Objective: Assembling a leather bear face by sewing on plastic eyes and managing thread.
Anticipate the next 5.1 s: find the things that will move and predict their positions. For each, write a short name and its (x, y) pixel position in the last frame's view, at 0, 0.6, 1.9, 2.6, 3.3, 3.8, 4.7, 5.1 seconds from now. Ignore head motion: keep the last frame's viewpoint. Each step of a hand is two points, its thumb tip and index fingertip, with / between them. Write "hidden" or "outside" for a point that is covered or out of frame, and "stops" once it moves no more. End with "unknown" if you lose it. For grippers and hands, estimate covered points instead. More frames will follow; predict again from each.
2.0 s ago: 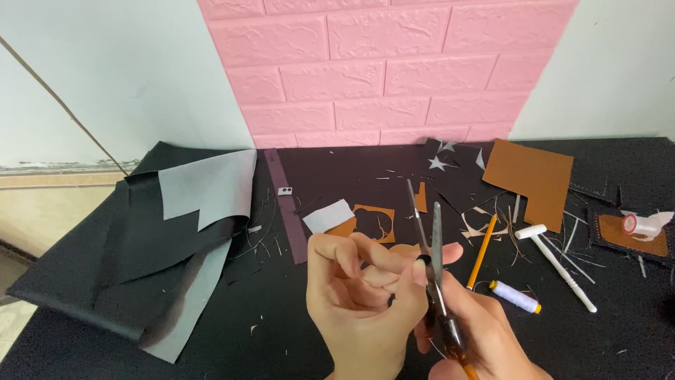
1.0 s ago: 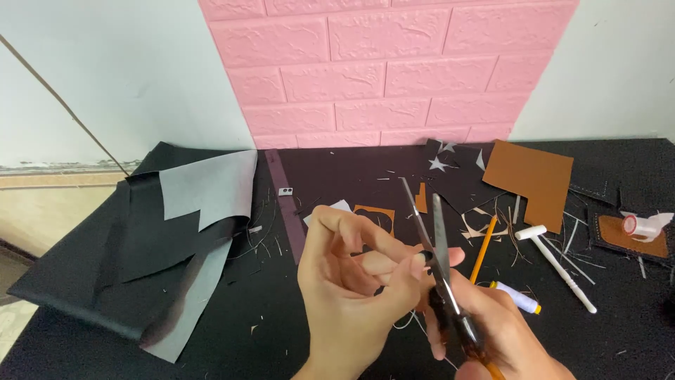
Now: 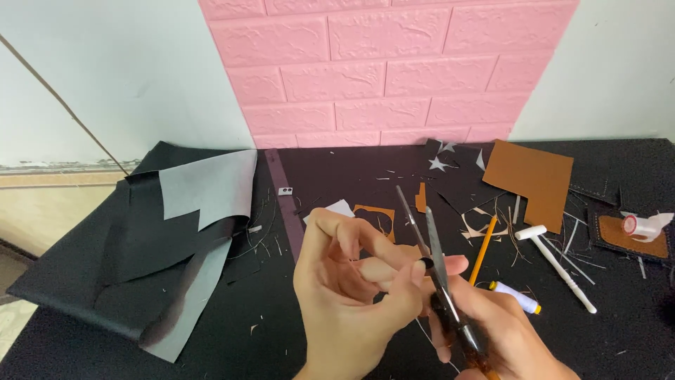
scissors with amber handles: (446, 301) (482, 275) (591, 252) stops
small round black eye piece: (426, 263) (417, 249) (444, 277) (447, 283) (446, 289) (450, 289) (452, 280) (453, 288)
left hand: (423, 264)/(357, 264) (413, 249)/(368, 261) (434, 271)/(433, 263) (452, 294)/(459, 276) (461, 292)/(447, 282) (457, 284)/(457, 280) stops
right hand: outside/(412, 294) (470, 328)/(443, 294) (457, 290)/(443, 294) (455, 284)/(451, 298) (464, 278)/(438, 279) (460, 284)/(449, 290) (472, 266)/(456, 293) (460, 285)/(453, 293)

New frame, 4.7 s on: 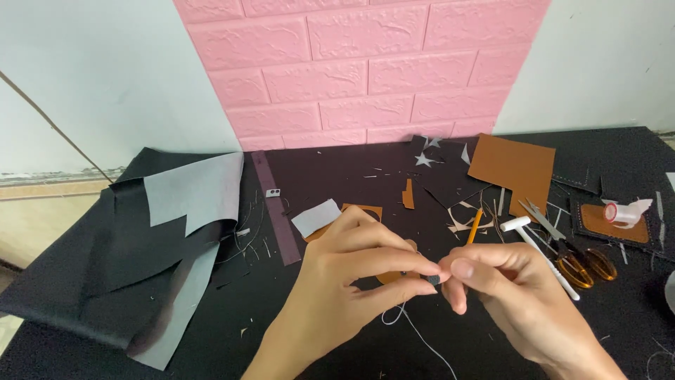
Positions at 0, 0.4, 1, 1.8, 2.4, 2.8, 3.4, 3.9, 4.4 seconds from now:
small round black eye piece: (432, 279) (434, 286) (434, 278) (427, 239) (452, 230) (456, 242) (463, 277) (465, 284) (466, 284)
brown leather bear face: (390, 277) (390, 277) (390, 277) (390, 277) (433, 227) (455, 252) (475, 285) (469, 295) (467, 287)
white sewing thread: (413, 326) (413, 326) (413, 326) (413, 326) (438, 321) (447, 336) (459, 355) (455, 359) (461, 360)
left hand: (431, 279)/(437, 272) (431, 282)/(438, 274) (425, 272)/(441, 264) (394, 263)/(394, 265) (402, 236)/(397, 221) (422, 257)/(417, 220) (431, 266)/(440, 271) (440, 273)/(451, 268) (460, 293)/(445, 251)
right hand: (452, 263)/(439, 290) (443, 282)/(437, 291) (440, 276)/(434, 282) (429, 239)/(423, 245) (456, 230)/(450, 234) (464, 246)/(455, 238) (474, 280)/(462, 277) (476, 285)/(467, 286) (475, 284)/(474, 286)

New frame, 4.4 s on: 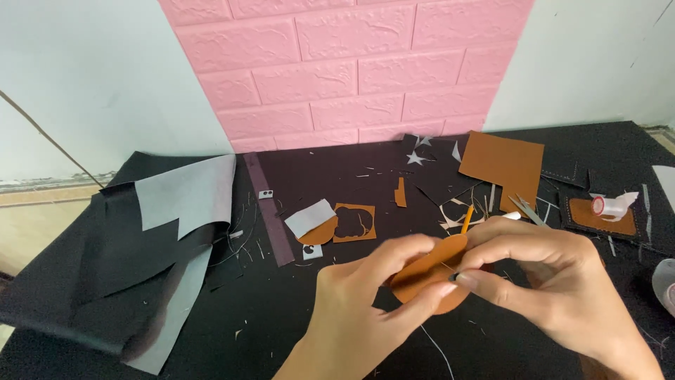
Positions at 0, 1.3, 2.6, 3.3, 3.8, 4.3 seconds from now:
small round black eye piece: (454, 278) (448, 286) (445, 284) (445, 288) stops
brown leather bear face: (432, 274) (457, 313) (461, 321) (463, 323) stops
white sewing thread: (439, 348) (455, 373) hidden hidden hidden hidden
left hand: (446, 286)/(431, 246) (449, 283)/(447, 278) (438, 281)/(439, 279) (437, 281)/(436, 280) (438, 286)/(436, 289) (437, 285)/(435, 294)
right hand: (462, 277)/(461, 280) (456, 274)/(441, 286) (478, 298)/(479, 315) (487, 305)/(494, 322) (478, 305)/(487, 328) (482, 309)/(483, 327)

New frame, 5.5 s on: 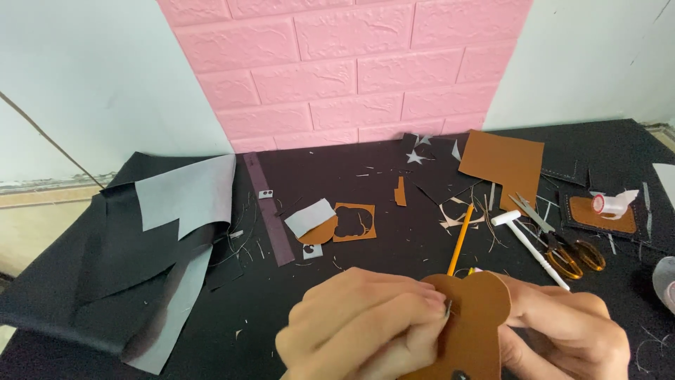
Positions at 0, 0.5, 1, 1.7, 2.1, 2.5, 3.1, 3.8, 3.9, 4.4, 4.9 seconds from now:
small round black eye piece: (447, 310) (450, 325) (454, 327) (458, 333) (458, 331) (469, 316) (448, 280) (438, 284) (439, 282) (443, 290) (441, 297)
brown leather bear face: (467, 338) (473, 340) (476, 342) (476, 338) (475, 338) (478, 336) (461, 303) (441, 304) (440, 304) (450, 311) (451, 321)
left hand: (419, 279)/(433, 308) (432, 312)/(443, 329) (448, 336)/(449, 332) (464, 341)/(449, 338) (456, 345)/(452, 336) (458, 313)/(440, 319) (435, 297)/(434, 295) (429, 296)/(417, 287) (430, 294)/(419, 266) (438, 291)/(436, 279) (430, 295)/(435, 291)
right hand: (479, 318)/(469, 331) (479, 314)/(497, 359) (515, 309)/(491, 349) (493, 341)/(507, 365) (497, 329)/(508, 362) (503, 330)/(485, 354) (467, 282)/(462, 290) (455, 284)/(442, 289) (461, 280)/(445, 286) (456, 283)/(449, 296) (457, 287)/(437, 294)

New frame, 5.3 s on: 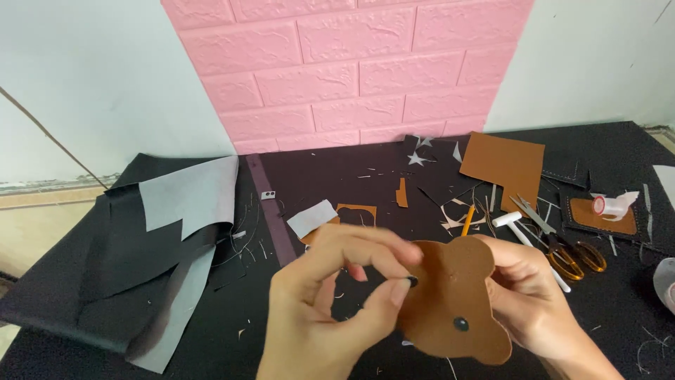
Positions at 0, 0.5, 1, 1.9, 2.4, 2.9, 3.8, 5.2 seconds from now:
small round black eye piece: (411, 281) (424, 292) (428, 293) (441, 311) hidden hidden hidden (419, 312)
brown leather bear face: (449, 302) (447, 310) (448, 311) (454, 314) (463, 319) (466, 326) (463, 321) (452, 288)
white sewing thread: (451, 368) hidden hidden hidden hidden hidden hidden (442, 355)
left hand: (402, 282)/(403, 280) (418, 297)/(421, 293) (427, 300)/(431, 288) (453, 307)/(440, 309) (461, 314)/(448, 326) (456, 325)/(448, 336) (454, 320)/(454, 307) (440, 322)/(405, 326)
right hand: (469, 275)/(455, 286) (472, 296)/(460, 305) (472, 295)/(457, 304) (476, 304)/(453, 307) (482, 311)/(468, 317) (470, 311)/(455, 321) (469, 305)/(465, 321) (486, 271)/(470, 277)

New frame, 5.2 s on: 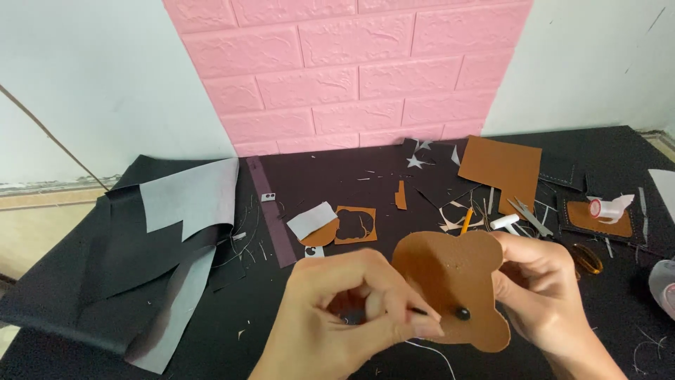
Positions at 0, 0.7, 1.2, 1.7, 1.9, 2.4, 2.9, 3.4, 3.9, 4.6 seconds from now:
small round black eye piece: (419, 311) (431, 288) (430, 289) (430, 290) (434, 296) (441, 310) (455, 328) (454, 301) (441, 290) (441, 291)
brown leather bear face: (451, 289) (449, 299) (448, 308) (447, 311) (449, 315) (458, 324) (468, 333) (469, 322) (444, 310) (443, 308)
white sewing thread: (441, 356) (446, 364) (450, 368) stops
left hand: (439, 322)/(405, 326) (426, 287)/(429, 289) (424, 283)/(438, 277) (426, 287)/(423, 276) (433, 291)/(421, 289) (442, 306)/(430, 303) (450, 325)/(404, 309) (449, 305)/(419, 293) (436, 299)/(432, 285) (432, 287)/(433, 290)
right hand: (484, 273)/(468, 279) (479, 280)/(467, 290) (472, 291)/(462, 297) (469, 292)/(459, 300) (471, 296)/(453, 294) (469, 298)/(475, 317) (477, 313)/(478, 323) (475, 288)/(465, 295) (457, 283)/(439, 264) (468, 275)/(446, 278)

